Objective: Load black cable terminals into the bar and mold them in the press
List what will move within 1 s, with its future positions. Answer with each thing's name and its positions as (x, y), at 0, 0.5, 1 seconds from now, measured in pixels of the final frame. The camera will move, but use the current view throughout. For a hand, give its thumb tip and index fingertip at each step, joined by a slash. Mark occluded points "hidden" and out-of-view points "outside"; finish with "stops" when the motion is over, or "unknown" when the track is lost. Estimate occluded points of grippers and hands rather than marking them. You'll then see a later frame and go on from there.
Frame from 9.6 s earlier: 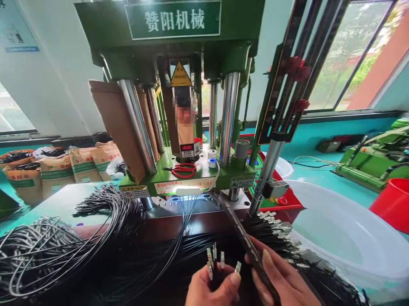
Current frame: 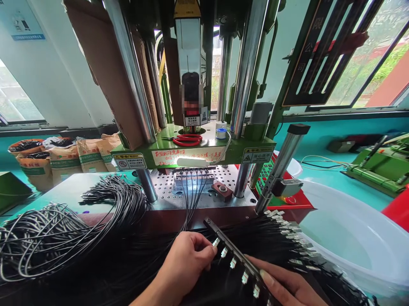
left hand: (217, 248)/(215, 262) (218, 246)/(214, 259) (208, 223)/(202, 220)

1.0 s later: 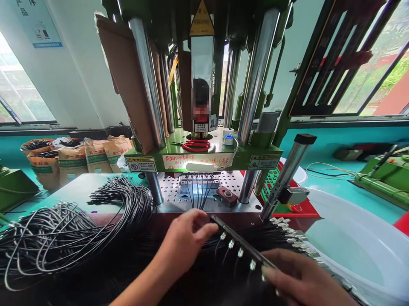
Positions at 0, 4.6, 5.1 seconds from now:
dark metal terminal holder bar: hidden (226, 195) (242, 222)
dark metal terminal holder bar: (199, 176) (199, 176) (195, 204)
bunch of black cables with metal terminals: hidden (224, 235) (231, 241)
bunch of black cables with metal terminals: (198, 197) (124, 198) hidden
left hand: (215, 227)/(209, 224) (126, 182)/(114, 192) (184, 209)/(185, 215)

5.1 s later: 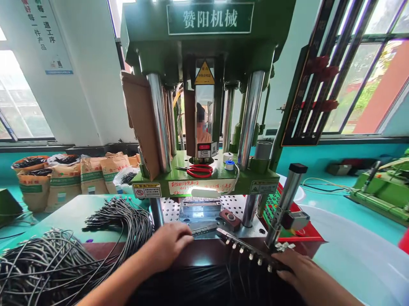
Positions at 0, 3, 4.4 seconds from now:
dark metal terminal holder bar: (249, 249) (198, 205) hidden
bunch of black cables with metal terminals: (240, 272) (209, 253) (208, 250)
left hand: (192, 237)/(192, 243) (196, 209)/(200, 203) (197, 211)/(198, 201)

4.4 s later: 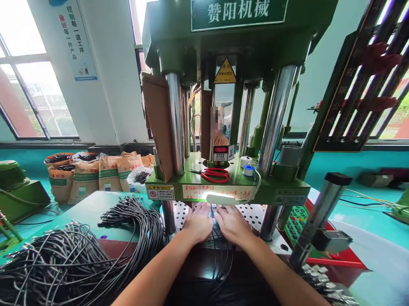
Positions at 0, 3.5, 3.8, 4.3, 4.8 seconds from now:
bunch of black cables with metal terminals: (220, 259) (186, 266) (178, 250) stops
left hand: (210, 216)/(211, 206) outside/(219, 304) (163, 290)/(180, 268) outside outside
right hand: (217, 214)/(217, 208) (206, 270)/(200, 257) outside/(198, 303) outside outside

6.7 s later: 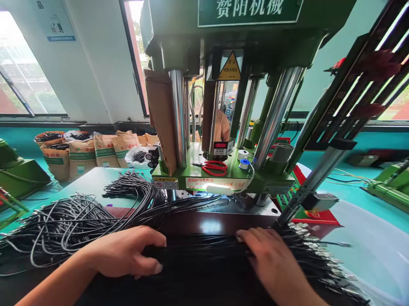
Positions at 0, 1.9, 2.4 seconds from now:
dark metal terminal holder bar: hidden (191, 207) (243, 221)

